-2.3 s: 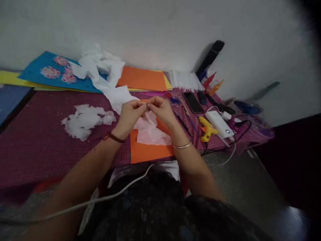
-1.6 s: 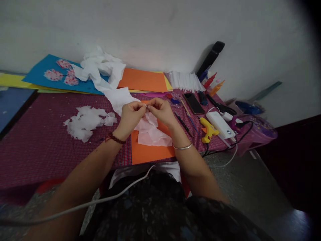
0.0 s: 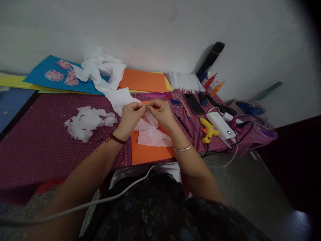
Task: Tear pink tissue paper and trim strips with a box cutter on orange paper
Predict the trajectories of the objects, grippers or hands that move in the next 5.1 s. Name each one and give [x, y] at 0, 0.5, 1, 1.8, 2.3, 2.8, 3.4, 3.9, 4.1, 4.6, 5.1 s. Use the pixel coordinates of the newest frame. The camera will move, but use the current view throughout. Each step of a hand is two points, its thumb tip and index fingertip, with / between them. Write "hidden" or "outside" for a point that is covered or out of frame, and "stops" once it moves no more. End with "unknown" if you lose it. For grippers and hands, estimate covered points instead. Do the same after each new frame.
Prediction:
pale pink tissue piece: [149, 118] [149, 117] [149, 118] [149, 119] [150, 117] [147, 104] [147, 108] [146, 103] [145, 106] [144, 106] [147, 111]
left hand: [146, 108]/[146, 110] [146, 108]/[146, 111] [144, 110]/[145, 112] [145, 109]/[146, 112] [147, 103]/[145, 108] [147, 105]/[143, 109] [149, 109]/[146, 112] [151, 110]/[146, 115] [142, 97]/[143, 109] [145, 108]/[146, 108] [145, 98]/[142, 112]
right hand: [148, 107]/[146, 109] [148, 107]/[146, 109] [147, 108]/[145, 109] [147, 106]/[147, 110] [148, 104]/[149, 108] [158, 98]/[160, 101] [151, 96]/[153, 104] [147, 103]/[149, 105] [149, 102]/[151, 104] [146, 105]/[146, 108] [148, 105]/[150, 106]

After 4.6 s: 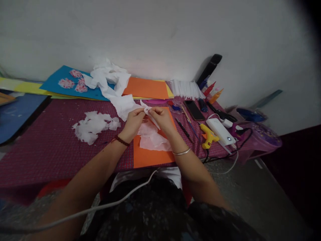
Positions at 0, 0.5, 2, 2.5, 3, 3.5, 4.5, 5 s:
pale pink tissue piece: [147, 112] [149, 116] [147, 112] [144, 117] [149, 122] [149, 118] [143, 109] [138, 109]
left hand: [148, 113]/[148, 113] [148, 104]/[145, 117] [142, 116]/[144, 111] [142, 109]/[136, 114] [146, 115]/[143, 119] [145, 116]/[143, 114] [139, 105]/[134, 110] [130, 96]/[130, 105]
right hand: [148, 110]/[148, 114] [151, 110]/[152, 112] [157, 107]/[160, 109] [148, 112]/[155, 113] [149, 114]/[150, 108] [157, 109]/[159, 111] [165, 100]/[165, 103] [167, 99]/[167, 102]

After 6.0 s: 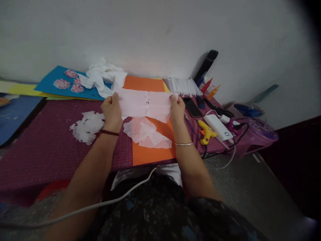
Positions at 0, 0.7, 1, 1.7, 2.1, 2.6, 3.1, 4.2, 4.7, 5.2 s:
pale pink tissue piece: [132, 103] [86, 94] [73, 91] [59, 85] [136, 84] [137, 91] stops
pale pink tissue piece: [160, 106] [171, 102] [146, 98] [162, 109] [169, 102] [154, 82] [144, 91] [148, 95] stops
pale pink tissue sheet: [139, 129] [139, 129] [139, 129] [139, 129] [139, 129] [139, 129] [139, 129] [139, 129] [142, 119] [152, 116]
white tissue square: [121, 104] [121, 104] [121, 104] [121, 104] [121, 104] [121, 104] [121, 104] [115, 96] [95, 92] [99, 105]
left hand: [115, 95]/[116, 106] [73, 73]/[72, 78] [59, 52]/[62, 70] [53, 66]/[59, 73] [139, 71]/[141, 73] [133, 76]/[133, 74] [113, 92]/[102, 96] [100, 61]/[107, 74] [127, 93]/[124, 93] [152, 113]/[148, 113]
right hand: [169, 97]/[169, 99] [177, 88]/[177, 91] [136, 83]/[138, 85] [167, 94]/[170, 97] [172, 86]/[175, 89] [159, 64]/[162, 70] [151, 86]/[152, 84] [139, 118]/[135, 110] [146, 101]/[148, 104] [160, 97]/[163, 101]

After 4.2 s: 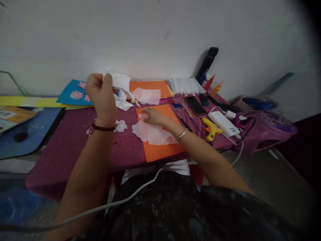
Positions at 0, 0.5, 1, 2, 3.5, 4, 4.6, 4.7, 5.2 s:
pale pink tissue sheet: [145, 130] [148, 121] [156, 116] hidden [151, 123] [151, 123] [151, 123] [151, 123] [154, 116]
thin tissue strip: hidden hidden hidden [196, 105] hidden hidden hidden [64, 146] [64, 146]
white tissue square: [122, 102] [105, 100] [109, 110] stops
left hand: [109, 73]/[115, 83] [133, 97]/[130, 98] [156, 114]/[153, 114] unknown
right hand: [145, 119]/[140, 112] [150, 103]/[152, 105] [162, 99]/[166, 102] [197, 93]/[197, 99] [160, 108]/[156, 109] [167, 104]/[167, 102] [165, 115]/[164, 115] [162, 117]/[161, 114] [157, 111]/[155, 109]

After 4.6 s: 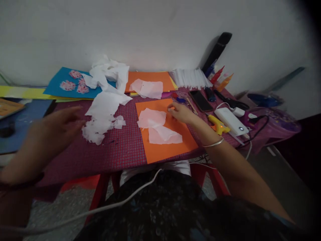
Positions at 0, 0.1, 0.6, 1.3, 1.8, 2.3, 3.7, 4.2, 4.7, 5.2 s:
pale pink tissue sheet: [151, 118] [151, 118] [156, 111] [156, 119] stops
white tissue square: [105, 105] [105, 105] [105, 105] [122, 82] [151, 105] [146, 105] [143, 114] [143, 112] [141, 113] [140, 113]
right hand: [168, 111]/[167, 110] [165, 112]/[164, 109] [160, 105]/[157, 103] [154, 100]/[153, 102] [154, 99]/[158, 103] [155, 97]/[157, 100] [151, 114]/[151, 113] stops

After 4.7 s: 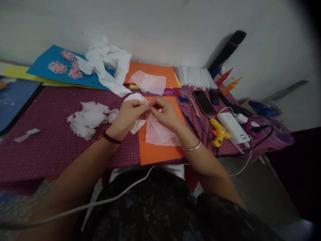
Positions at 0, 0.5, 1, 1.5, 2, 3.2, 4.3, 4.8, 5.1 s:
right hand: [150, 108]/[149, 109] [150, 108]/[148, 108] [149, 108]/[149, 107] [149, 108]/[150, 107] [150, 107]/[151, 107] [150, 108]/[151, 111] [150, 104]/[151, 108] [151, 104]/[156, 104] [153, 100]/[158, 103]

